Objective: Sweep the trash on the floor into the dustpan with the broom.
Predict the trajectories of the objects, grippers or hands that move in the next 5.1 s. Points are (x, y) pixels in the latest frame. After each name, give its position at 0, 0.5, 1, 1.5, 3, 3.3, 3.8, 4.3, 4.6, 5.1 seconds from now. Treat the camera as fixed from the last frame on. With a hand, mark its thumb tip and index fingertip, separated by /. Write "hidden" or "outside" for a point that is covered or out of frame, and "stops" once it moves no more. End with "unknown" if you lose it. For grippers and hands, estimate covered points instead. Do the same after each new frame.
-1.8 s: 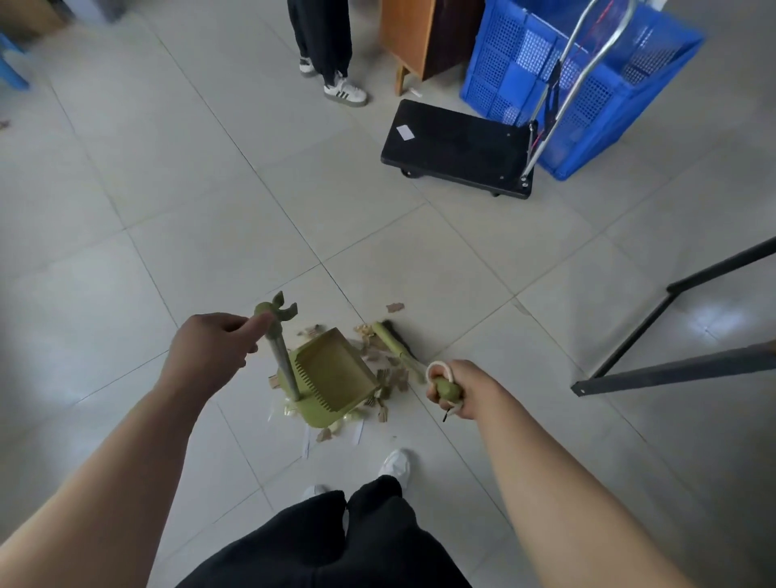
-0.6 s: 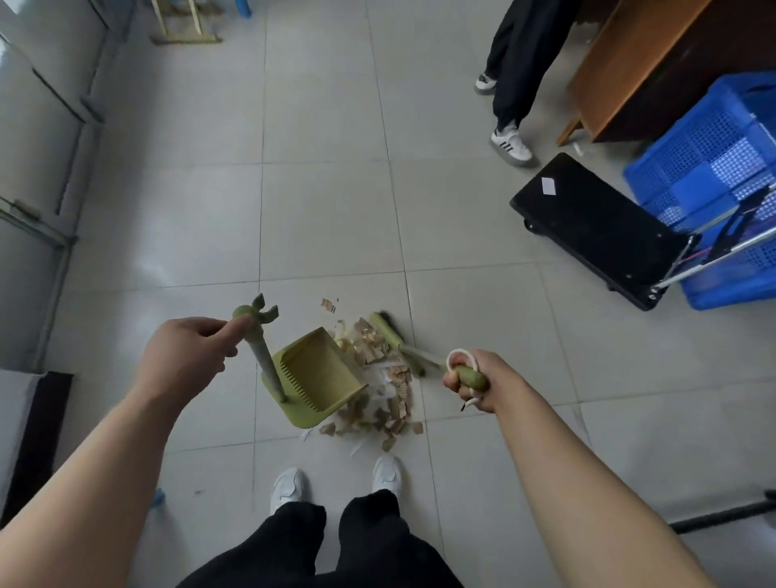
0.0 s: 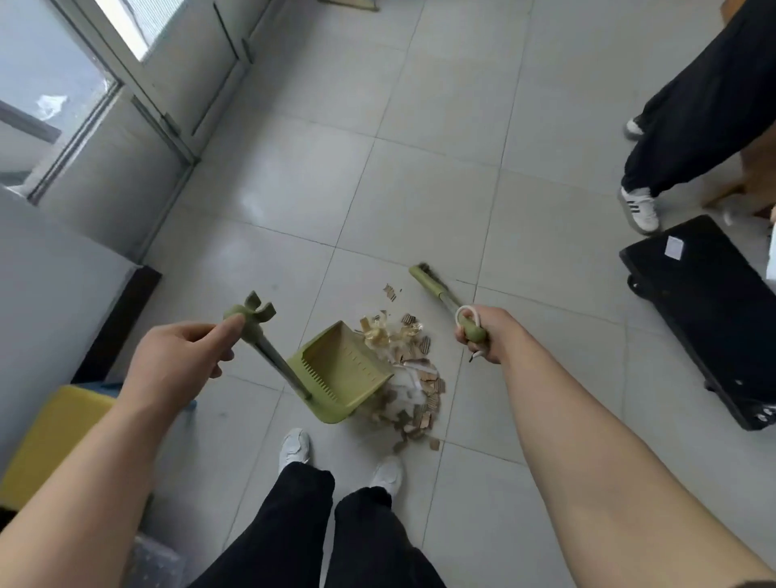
green broom with metal handle: (449, 299) (385, 351) (334, 310) (275, 338) (343, 461) (375, 510) (366, 559) (392, 559) (417, 524) (452, 511)
green long-handled dustpan: (327, 370) (234, 394) (145, 391) (77, 413) outside outside outside outside outside (289, 586)
pile of cardboard and paper scraps: (404, 378) (376, 392) (361, 400) (361, 400) (360, 464) (381, 505) (384, 533) (388, 563) (388, 563) (397, 514)
left hand: (243, 311)/(242, 342) (156, 334)/(158, 359) (59, 339)/(66, 358) outside/(7, 391) outside outside outside outside (202, 581)/outside (269, 527)/(250, 550)
right hand: (464, 324)/(462, 320) (430, 368)/(423, 372) (368, 329)/(364, 336) (308, 367)/(312, 373) (389, 483)/(386, 484) (415, 530)/(411, 528) (419, 579)/outside outside outside (489, 580)/(486, 576)

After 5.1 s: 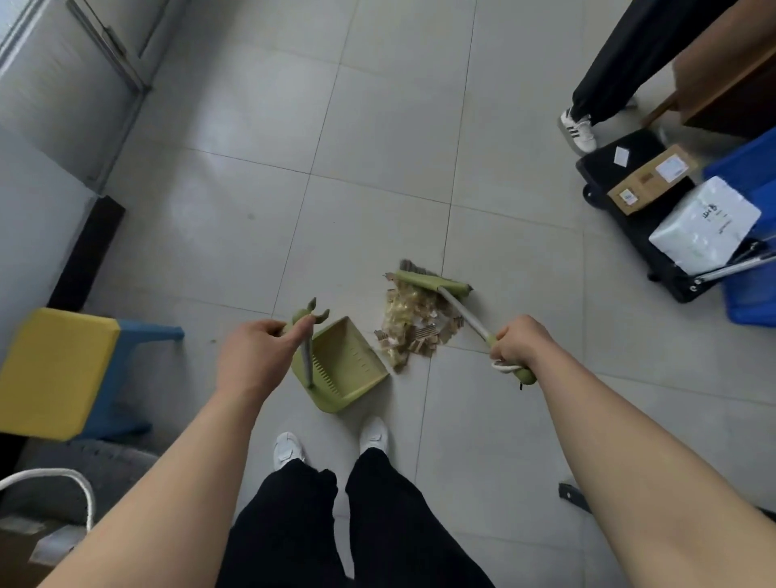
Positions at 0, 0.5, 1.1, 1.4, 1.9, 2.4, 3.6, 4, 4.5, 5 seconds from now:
green broom with metal handle: (463, 313) (459, 346) (524, 354) (477, 375) (428, 374) (440, 420) (453, 376) (432, 396) (444, 408) (368, 437)
green long-handled dustpan: (335, 363) (359, 349) (363, 350) (353, 340) (326, 328) (317, 327) (330, 343) (343, 353) (328, 341) (299, 324)
pile of cardboard and paper scraps: (417, 319) (427, 347) (428, 353) (407, 346) (362, 341) (343, 335) (351, 353) (364, 363) (349, 352) (313, 341)
left hand: (312, 313)/(294, 341) (342, 292)/(325, 322) (347, 313)/(325, 334) (343, 303)/(319, 329) (316, 295)/(287, 322) (304, 295)/(267, 311) (296, 308)/(274, 329) (305, 300)/(286, 321) (291, 287)/(273, 304) (284, 280)/(262, 290)
right hand: (500, 355)/(497, 355) (532, 393)/(517, 381) (562, 411)/(560, 408) (509, 439)/(507, 438) (485, 472)/(478, 435) (451, 494)/(451, 490) (483, 431)/(486, 427) (474, 465)/(467, 458) (483, 503)/(476, 478) (353, 490)/(345, 494)

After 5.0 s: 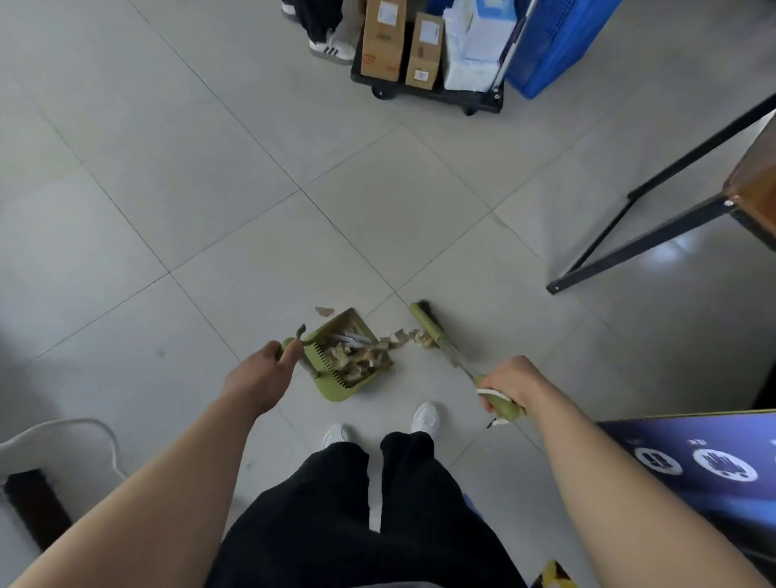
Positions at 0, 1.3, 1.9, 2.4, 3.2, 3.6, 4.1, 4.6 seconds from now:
green broom with metal handle: (460, 361) (374, 314) (374, 353) (426, 352) (380, 357) (350, 294) (316, 341) (349, 335)
green long-handled dustpan: (336, 355) (273, 370) (273, 369) (288, 388) (282, 390) (251, 383) (241, 382) (236, 400)
pile of cardboard and paper scraps: (355, 355) (293, 363) (293, 364) (309, 385) (303, 382) (270, 372) (262, 372) (258, 389)
left hand: (295, 339)/(283, 365) (198, 379)/(206, 407) (205, 372)/(211, 397) (216, 375)/(220, 395) (190, 397)/(201, 424) (163, 409)/(180, 431) (165, 402)/(179, 424) (147, 418)/(163, 434)
right hand: (485, 397)/(487, 401) (403, 344)/(404, 335) (443, 382)/(430, 365) (462, 386)/(459, 386) (442, 371)/(436, 379) (388, 314)/(388, 319) (353, 359)/(353, 364) (402, 349)/(401, 354)

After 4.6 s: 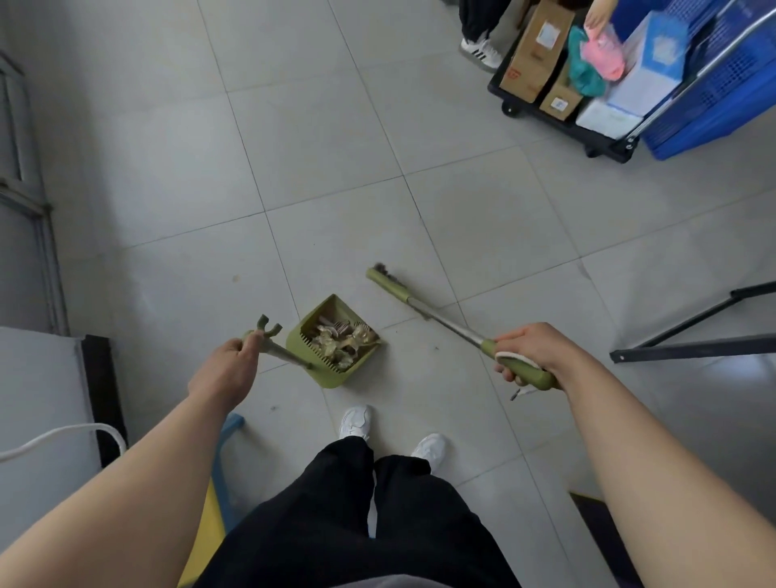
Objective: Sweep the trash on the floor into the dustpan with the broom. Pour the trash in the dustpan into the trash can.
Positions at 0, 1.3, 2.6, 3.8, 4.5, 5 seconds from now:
green broom with metal handle: (449, 324) (373, 322) (437, 215) outside outside outside
green long-handled dustpan: (324, 343) (297, 351) (336, 260) (369, 28) outside outside
pile of cardboard and paper scraps: (341, 341) (310, 346) (356, 251) (386, 20) outside outside
left hand: (255, 328)/(255, 347) (230, 348)/(237, 369) (228, 254)/(237, 292) outside/(263, 40) outside outside
right hand: (496, 355)/(493, 359) (391, 347)/(393, 345) (505, 209)/(501, 221) outside outside outside

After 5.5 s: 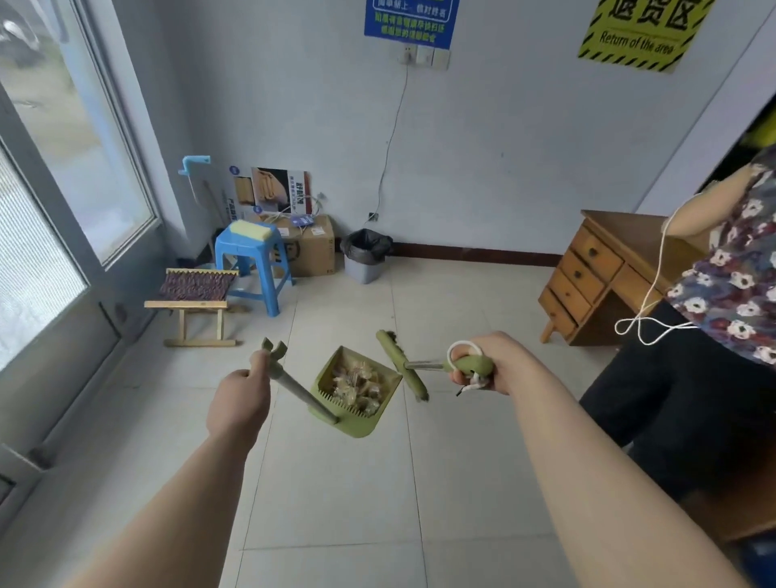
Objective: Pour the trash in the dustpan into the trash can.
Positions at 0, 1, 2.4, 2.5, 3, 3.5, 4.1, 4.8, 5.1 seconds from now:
green broom with metal handle: (427, 365) (423, 190) (409, 149) stops
green long-handled dustpan: (344, 393) (377, 210) (379, 165) (380, 168) (386, 169) (385, 171) (385, 169) stops
pile of cardboard and paper scraps: (356, 387) (382, 243) (385, 191) (383, 193) (380, 195) (374, 199) (369, 202) (375, 207) (375, 207)
left hand: (262, 351)/(269, 387) (346, 187)/(340, 204) (334, 169)/(340, 170) (337, 176)/(343, 174) (344, 186)/(354, 182) (345, 190)/(354, 187) (351, 195)/(354, 190) stops
right hand: (459, 366)/(455, 365) (436, 191)/(434, 188) (417, 148)/(416, 146) (418, 149)/(417, 147) stops

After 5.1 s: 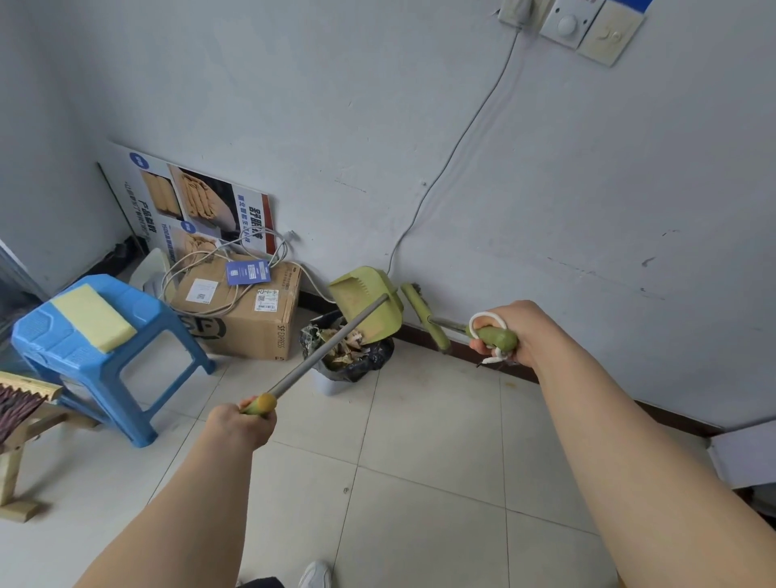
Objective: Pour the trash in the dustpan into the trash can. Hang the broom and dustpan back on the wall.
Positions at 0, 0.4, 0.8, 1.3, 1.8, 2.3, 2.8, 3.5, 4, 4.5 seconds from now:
green broom with metal handle: (451, 325) (451, 333) (462, 333) (488, 330) (529, 369) (635, 379) (730, 346) (745, 262) (748, 207) (755, 212)
green long-handled dustpan: (358, 312) (364, 321) (365, 324) (397, 312) (420, 333) (496, 359) (583, 379) (630, 317) (641, 259) (661, 260)
left hand: (237, 406)/(253, 401) (220, 421)/(238, 420) (222, 377)/(236, 377) (231, 268)/(244, 279) (367, 191)/(347, 224) (540, 272)/(516, 271) (669, 306)/(647, 301) (737, 277)/(691, 256) (739, 242)/(707, 218) (720, 246)/(708, 225)
right hand: (478, 332)/(478, 332) (478, 335)/(479, 336) (489, 331)/(489, 334) (513, 323)/(511, 328) (580, 345)/(577, 352) (711, 352)/(696, 350) outside outside outside outside

